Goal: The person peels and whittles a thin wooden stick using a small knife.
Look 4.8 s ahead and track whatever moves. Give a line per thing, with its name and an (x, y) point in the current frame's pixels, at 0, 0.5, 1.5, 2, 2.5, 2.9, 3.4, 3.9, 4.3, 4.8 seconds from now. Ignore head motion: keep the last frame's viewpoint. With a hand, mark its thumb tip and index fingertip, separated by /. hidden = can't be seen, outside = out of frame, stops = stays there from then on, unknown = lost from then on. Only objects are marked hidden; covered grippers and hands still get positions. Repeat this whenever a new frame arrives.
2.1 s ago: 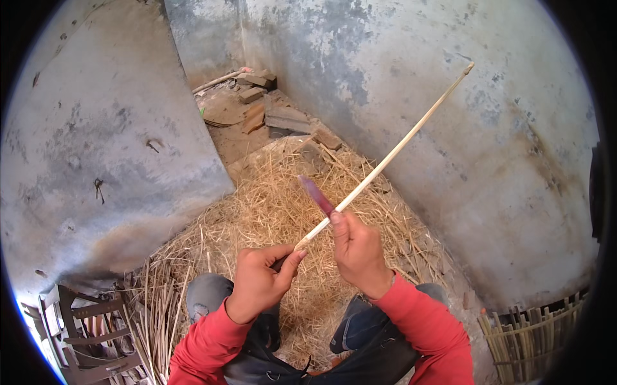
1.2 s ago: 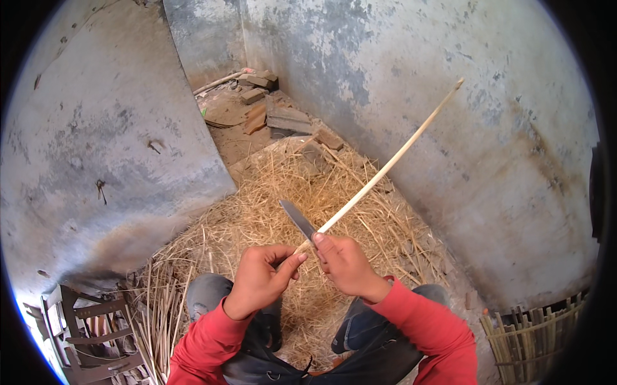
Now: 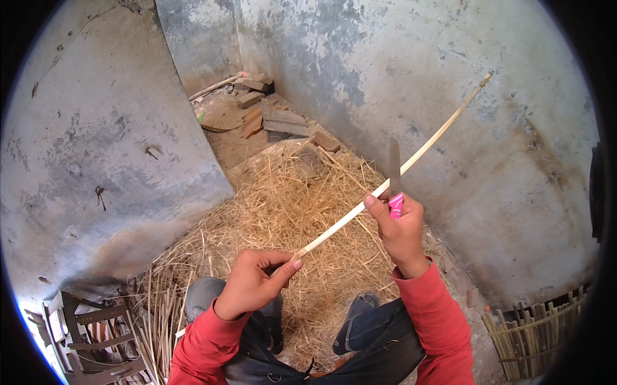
thin pale wooden stick: (348, 218) (349, 220) (337, 211) (336, 215) (348, 228) (345, 224) (344, 219) (343, 218) (345, 213) (345, 219)
small knife with pink handle: (395, 185) (356, 208) (383, 184) (378, 193) (407, 181) (388, 184) (369, 193) (359, 198) (330, 219) (410, 163)
left hand: (300, 264)/(299, 266) (299, 265)/(296, 266) (287, 265)/(285, 265) (282, 269)/(281, 268) (292, 271)/(289, 272) (293, 272)/(290, 271) (289, 268)/(287, 269) (297, 266)/(292, 271) (298, 263)/(294, 266) (296, 268)/(290, 271)
right hand: (367, 200)/(371, 205) (335, 229)/(351, 232) (386, 195)/(381, 213) (381, 204)/(382, 223) (403, 184)/(397, 210) (393, 192)/(388, 219) (380, 198)/(378, 223) (369, 205)/(368, 225) (341, 223)/(344, 240) (415, 169)/(407, 192)

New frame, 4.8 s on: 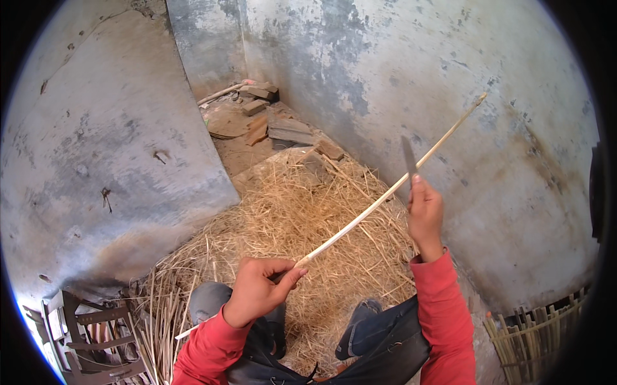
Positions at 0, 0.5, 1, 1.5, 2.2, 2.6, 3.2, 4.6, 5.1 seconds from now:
small knife with pink handle: (413, 171) (334, 232) (367, 199) (326, 235) (312, 247) (311, 249) (318, 243) (336, 225) (309, 249)
left hand: (303, 271)/(297, 275) (307, 269)/(303, 266) (302, 266)/(298, 267) (299, 267)/(295, 268) (300, 269)/(294, 273) (302, 270)/(294, 274) (301, 265)/(299, 260) (299, 269)/(293, 277) (304, 268)/(297, 277)
right hand: (417, 177)/(410, 199) (342, 236)/(343, 244) (373, 206)/(371, 222) (332, 242)/(339, 255) (321, 254)/(329, 267) (319, 255)/(324, 270) (312, 256)/(315, 253) (344, 230)/(346, 243) (316, 254)/(319, 265)

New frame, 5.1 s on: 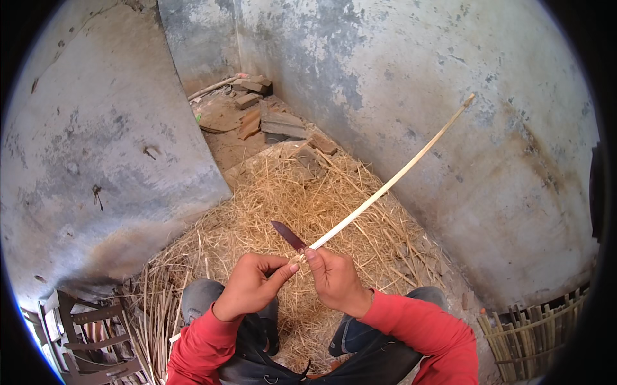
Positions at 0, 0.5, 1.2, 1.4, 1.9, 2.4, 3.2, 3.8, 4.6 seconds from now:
thin pale wooden stick: (343, 223) (339, 207) (319, 199) (305, 190) (338, 222) (340, 225) (338, 223) (340, 221) (334, 206)
small knife with pink handle: (300, 246) (324, 230) (299, 265) (319, 246) (400, 171) (344, 212) (428, 160) (350, 202) (417, 154)
left hand: (295, 267)/(288, 275) (294, 261)/(291, 262) (284, 250)/(280, 256) (265, 240)/(262, 253) (285, 263)/(279, 271) (288, 266)/(282, 275) (283, 267)/(280, 272) (288, 267)/(285, 273) (280, 262)/(279, 258)
right hand: (307, 252)/(311, 263) (318, 241)/(319, 258) (305, 274)/(308, 276) (313, 266)/(316, 262) (403, 180)/(400, 201) (349, 218)/(353, 232) (429, 169)/(421, 197) (356, 210)/(352, 228) (417, 164)/(410, 193)

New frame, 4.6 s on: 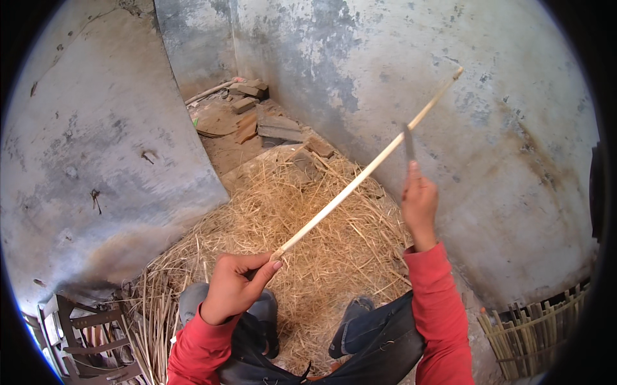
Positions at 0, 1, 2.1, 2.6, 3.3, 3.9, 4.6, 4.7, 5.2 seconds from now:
thin pale wooden stick: (329, 208) (335, 223) (334, 220) (335, 222) (330, 221) (331, 215) stops
small knife with pink handle: (411, 156) (395, 172) (319, 228) (311, 235) (325, 216) (333, 203) (298, 240) (313, 223) (296, 246)
left hand: (277, 264)/(276, 260) (281, 274)/(280, 268) (282, 271)/(281, 268) (285, 271)/(283, 272) (283, 271)/(279, 273) (283, 268)/(279, 271) (288, 268)/(286, 267) stops
right hand: (411, 165)/(405, 194) (397, 176)/(391, 203) (330, 230)/(330, 245) (323, 237)/(325, 248) (337, 218)/(339, 236) (340, 213)/(340, 233) (311, 240)/(318, 256) (315, 234)/(321, 251) (305, 248)/(311, 264)

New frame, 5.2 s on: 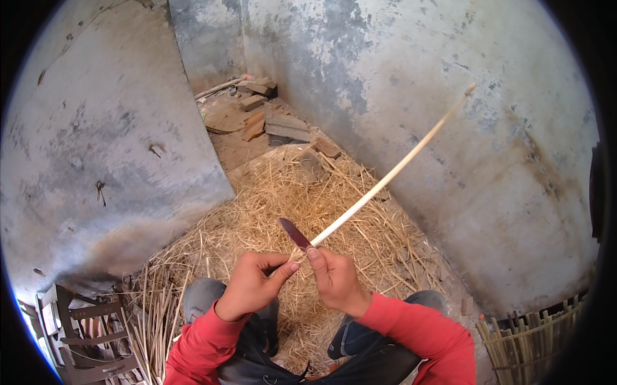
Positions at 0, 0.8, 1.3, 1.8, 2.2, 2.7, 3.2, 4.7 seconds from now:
thin pale wooden stick: (344, 218) (342, 221) (269, 174) (341, 224) (343, 227) (342, 225) (341, 217) (337, 215)
small knife with pink handle: (305, 244) (310, 252) (278, 309) (400, 174) (313, 240) (418, 164) (301, 252) (380, 186)
left hand: (298, 266)/(295, 266) (298, 265)/(294, 260) (257, 231)/(258, 235) (284, 267)/(284, 273) (293, 266)/(293, 271) (285, 266)/(289, 271) (286, 262)/(292, 271) (285, 271)/(284, 264)
right hand: (315, 247)/(319, 263) (310, 261)/(310, 260) (294, 304)/(297, 302) (404, 182)/(394, 202) (325, 242)/(328, 248) (415, 175)/(408, 194) (310, 253)/(321, 263) (389, 193)/(386, 213)

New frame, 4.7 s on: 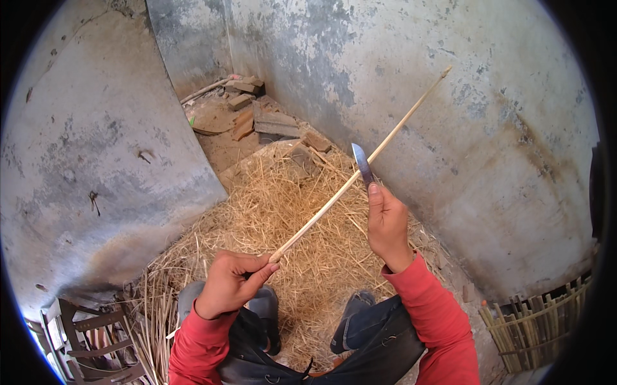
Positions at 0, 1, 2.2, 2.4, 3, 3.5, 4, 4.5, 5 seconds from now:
thin pale wooden stick: (325, 209) (330, 209) (330, 219) (331, 219) (334, 223) (329, 222) (328, 214) (328, 223) (306, 200)
small knife with pink handle: (367, 177) (305, 230) (322, 216) (301, 235) (290, 248) (293, 242) (300, 242) (291, 252) (337, 213)
left hand: (275, 269)/(274, 262) (278, 264)/(277, 260) (280, 269)/(277, 271) (282, 268)/(278, 272) (284, 271)/(272, 281) (287, 266)/(278, 275) (283, 264)/(282, 258) (283, 262)/(280, 262) (264, 249)/(267, 259)
right hand: (377, 184)/(375, 204) (312, 239)/(325, 252) (326, 224)/(332, 239) (309, 239)/(315, 252) (297, 253)/(303, 267) (301, 247)/(309, 272) (294, 258)/(293, 249) (299, 266)/(307, 266) (332, 228)/(332, 225)

